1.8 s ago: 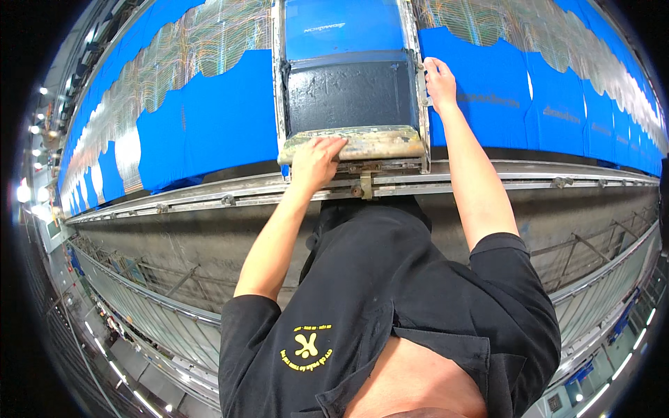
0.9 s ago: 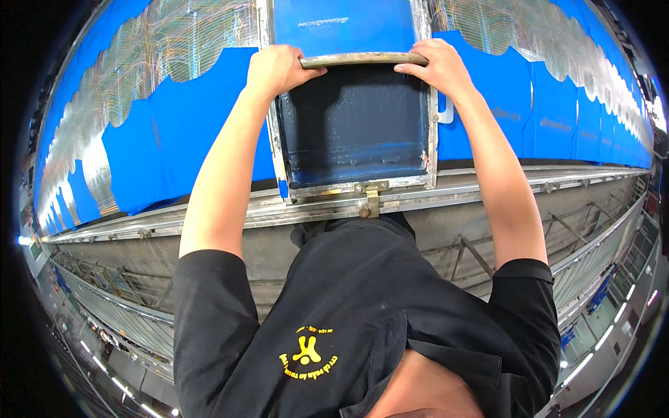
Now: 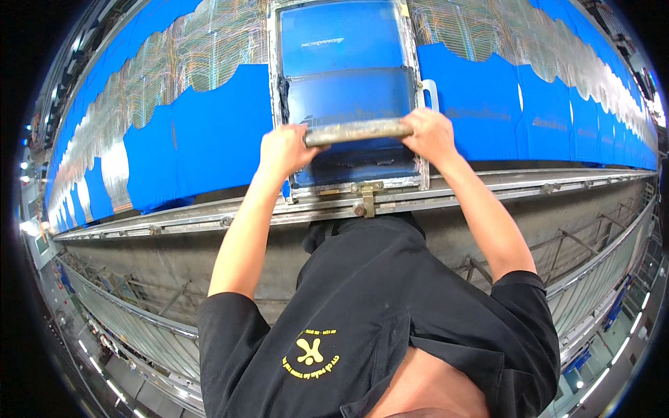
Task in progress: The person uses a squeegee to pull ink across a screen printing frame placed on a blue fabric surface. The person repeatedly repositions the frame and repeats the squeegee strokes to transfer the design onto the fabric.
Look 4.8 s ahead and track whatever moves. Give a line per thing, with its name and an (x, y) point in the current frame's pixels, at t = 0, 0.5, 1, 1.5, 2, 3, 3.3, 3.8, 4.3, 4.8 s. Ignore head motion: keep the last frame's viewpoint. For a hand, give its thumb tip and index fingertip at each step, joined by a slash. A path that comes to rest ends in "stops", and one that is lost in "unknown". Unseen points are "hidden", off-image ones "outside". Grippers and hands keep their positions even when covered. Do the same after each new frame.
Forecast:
paint-stained squeegee: (355, 132) (349, 78) (357, 167) (352, 85) (344, 93) (358, 161) (348, 160) (352, 173) (348, 102) (350, 93)
metal screen printing frame with blue mesh: (347, 84) (347, 84) (347, 84) (347, 84) (347, 84) (345, 85) (334, 75) (335, 85) (341, 84) (341, 84)
left hand: (324, 148)/(302, 138) (322, 91)/(297, 87) (322, 187)/(311, 170) (321, 102)/(295, 101) (311, 110)/(294, 97) (341, 176)/(351, 157) (334, 174)/(342, 154) (342, 181)/(346, 166) (333, 119)/(344, 100) (337, 109)/(341, 89)
right hand: (402, 136)/(407, 127) (383, 82)/(400, 73) (406, 171)/(405, 161) (390, 87)/(401, 79) (393, 94)/(395, 91) (429, 65)/(435, 65) (427, 65)/(430, 61) (440, 77)/(439, 78) (441, 81)/(437, 85) (439, 78)/(434, 85)

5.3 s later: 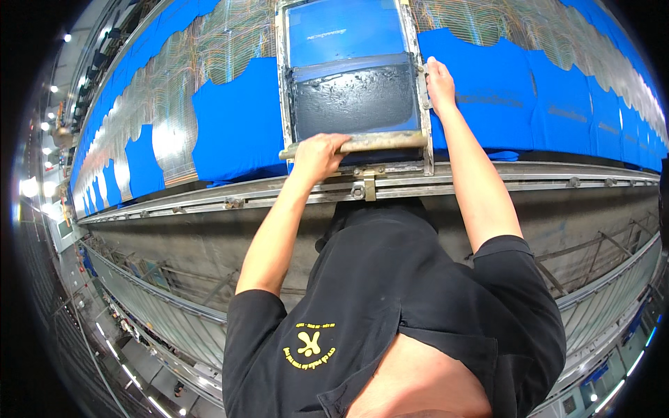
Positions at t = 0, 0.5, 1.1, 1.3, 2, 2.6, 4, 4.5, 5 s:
paint-stained squeegee: (354, 144) (353, 70) (356, 98) (361, 133) (350, 57) (357, 113) (362, 148) (355, 152) (253, 168)
metal screen printing frame with blue mesh: (351, 71) (351, 71) (351, 71) (351, 71) (351, 71) (351, 71) (351, 71) (338, 76) (231, 101)
left hand: (338, 153)/(348, 135) (341, 79)/(342, 67) (326, 113)/(313, 101) (323, 152)/(318, 137) (320, 71)/(300, 68) (322, 132)/(311, 118) (322, 163)/(316, 146) (338, 164)/(346, 145) (244, 179)/(249, 161)
right hand: (430, 58)/(426, 62) (441, 63)/(435, 68) (406, 99)/(405, 90) (413, 137)/(409, 128) (388, 59)/(403, 51) (405, 114)/(407, 106) (396, 155)/(410, 145) (428, 54)/(431, 51) (317, 78)/(323, 72)

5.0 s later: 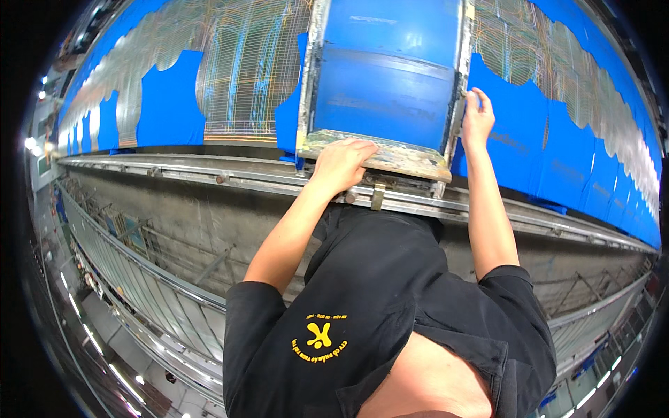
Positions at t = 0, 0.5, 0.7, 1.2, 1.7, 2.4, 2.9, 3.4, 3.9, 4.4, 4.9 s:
paint-stained squeegee: (376, 157) (366, 97) (367, 98) (374, 80) (358, 139) (377, 63) (369, 119) (369, 98) (372, 77) (357, 144) (374, 72)
metal screen printing frame with blue mesh: (389, 69) (367, 70) stops
left hand: (358, 165)/(374, 146) (345, 104)/(362, 87) (346, 112)/(364, 92) (356, 85)/(364, 72) (334, 143)/(352, 130) (332, 71)/(322, 56) (325, 130)/(318, 110) (328, 105)/(310, 93) (337, 83)/(319, 72) (320, 150)/(304, 135) (339, 78)/(320, 68)
right hand: (469, 93)/(472, 88) (463, 86)/(457, 83) (462, 88)/(453, 88) (460, 86)/(452, 86) (454, 83)/(450, 84) (429, 73)/(446, 56) (420, 132)/(423, 126) (416, 115)/(429, 108) (412, 89)/(427, 84) (406, 156)/(413, 149) (411, 84)/(429, 80)

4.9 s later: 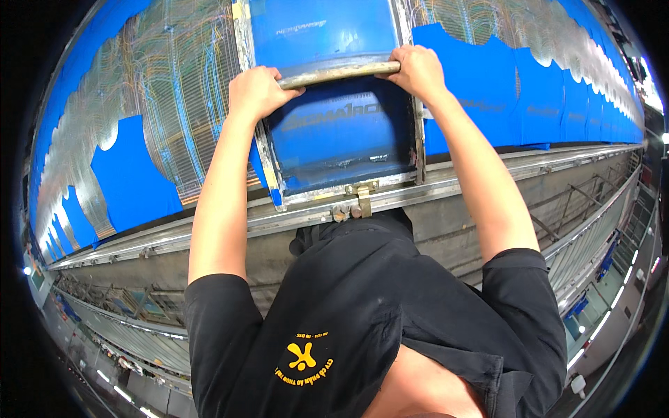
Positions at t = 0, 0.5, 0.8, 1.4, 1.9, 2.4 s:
paint-stained squeegee: (337, 73) (350, 158) (343, 164) (273, 203) (173, 253) (180, 240)
metal screen printing frame with blue mesh: (329, 77) (329, 77) (329, 77) (224, 83) (94, 210) (116, 167)
left hand: (302, 92)/(275, 86) (307, 182)/(293, 162) (301, 184)/(293, 165) (258, 212)/(258, 198) (165, 257)/(156, 251) (177, 249)/(168, 237)
right hand: (380, 74)/(397, 65) (404, 157)/(406, 150) (408, 103)/(413, 92) (362, 43)/(362, 43) (85, 255)/(83, 237) (131, 142)/(138, 129)

